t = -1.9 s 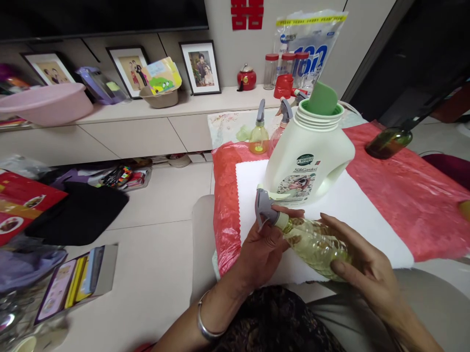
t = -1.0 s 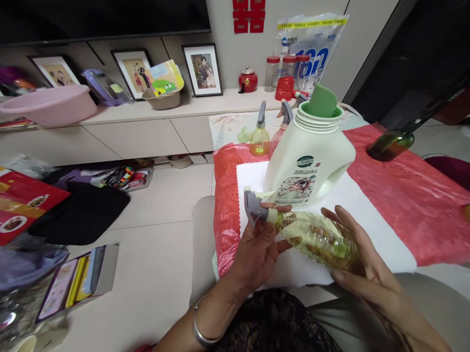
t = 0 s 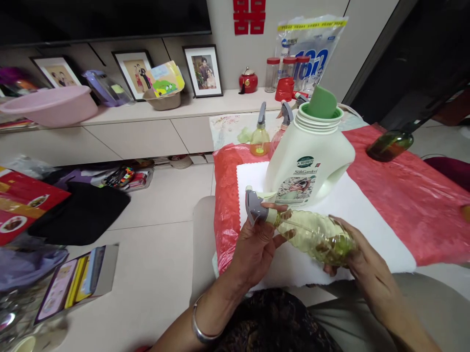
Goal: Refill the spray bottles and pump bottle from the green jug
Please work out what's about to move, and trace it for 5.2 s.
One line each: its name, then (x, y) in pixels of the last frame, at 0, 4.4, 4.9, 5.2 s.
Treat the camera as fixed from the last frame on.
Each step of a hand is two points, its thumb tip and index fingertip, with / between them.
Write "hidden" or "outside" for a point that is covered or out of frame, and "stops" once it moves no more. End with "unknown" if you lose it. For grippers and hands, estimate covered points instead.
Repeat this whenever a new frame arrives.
yellow spray bottle with grey trigger: (308, 234) (333, 114) stops
dark green pump bottle: (389, 147) (417, 131) (393, 245) hidden
black pump head with white tube: hidden (448, 114) (404, 204) (362, 252)
right hand: (346, 246)/(332, 220) (395, 137)/(419, 131) (394, 280)/(356, 208) unknown

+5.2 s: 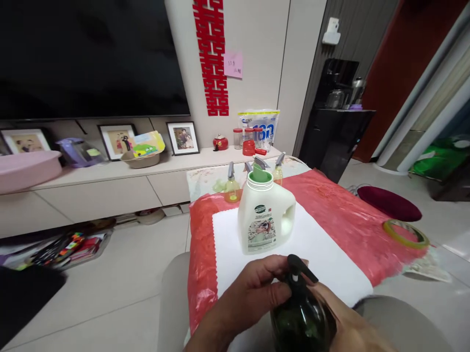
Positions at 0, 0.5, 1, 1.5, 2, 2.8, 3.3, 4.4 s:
dark green pump bottle: (301, 321) (294, 305) (302, 236) (309, 182) (287, 165) (281, 162) (279, 160) (274, 148)
black pump head with white tube: (297, 274) (278, 268) (202, 237) (240, 260) stops
left hand: (300, 290)/(309, 266) (290, 298)/(292, 264) (204, 238)/(206, 229) (246, 256)/(243, 252) (244, 262)/(243, 255) stops

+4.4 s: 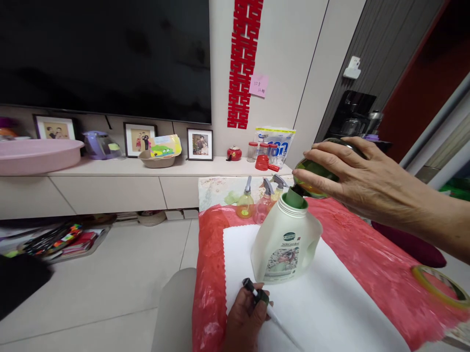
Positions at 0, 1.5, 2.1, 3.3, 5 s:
dark green pump bottle: (319, 174) (343, 317) (312, 327) (310, 344) (296, 212)
black pump head with white tube: (258, 294) (236, 276) (278, 300) (285, 304) (301, 198)
left hand: (265, 298)/(260, 286) (237, 275)/(232, 265) (283, 308)/(271, 284) (286, 316)/(277, 280) (245, 298)/(252, 278)
right hand: (329, 177)/(297, 175) (344, 338)/(327, 277) outside/(304, 290) outside/(301, 297) (298, 210)/(300, 205)

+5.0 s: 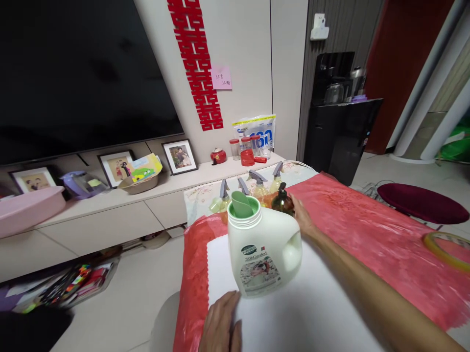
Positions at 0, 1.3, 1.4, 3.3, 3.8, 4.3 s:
dark green pump bottle: (283, 204) (278, 208) (278, 208) (230, 228) (231, 230) (233, 232)
black pump head with white tube: (282, 190) (280, 190) (280, 190) (224, 210) hidden hidden
pale green detergent jug: (259, 249) (318, 246) (317, 246) (321, 242) stops
right hand: (282, 203)/(286, 195) (339, 249)/(342, 240) (339, 248)/(343, 243) (346, 255)/(353, 258) unknown

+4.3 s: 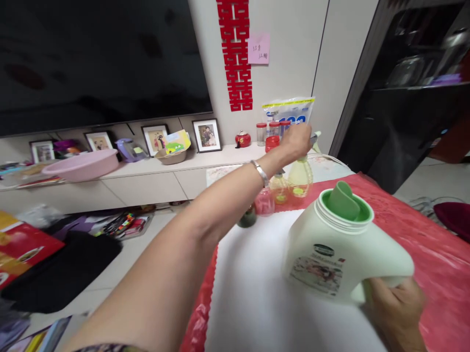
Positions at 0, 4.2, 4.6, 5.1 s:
pale green detergent jug: (339, 249) (330, 254) (330, 254) (337, 249)

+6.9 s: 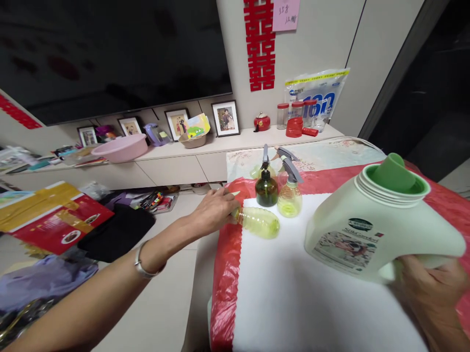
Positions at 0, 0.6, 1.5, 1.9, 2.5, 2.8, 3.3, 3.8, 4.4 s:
yellow spray bottle with grey trigger: (257, 222) (264, 210) stops
pale green detergent jug: (373, 227) (366, 227) (361, 225) (364, 230) stops
left hand: (233, 218)/(233, 215) (266, 198)/(267, 209) (249, 232)/(235, 216) (264, 267)/(273, 282) unknown
right hand: (394, 244)/(413, 260) (396, 249)/(407, 254) (408, 258)/(413, 246) (427, 346)/(393, 306) (300, 269)/(304, 294) (299, 270)/(304, 295) (298, 271)/(303, 297) (297, 272)/(302, 297) (292, 274)/(303, 297)

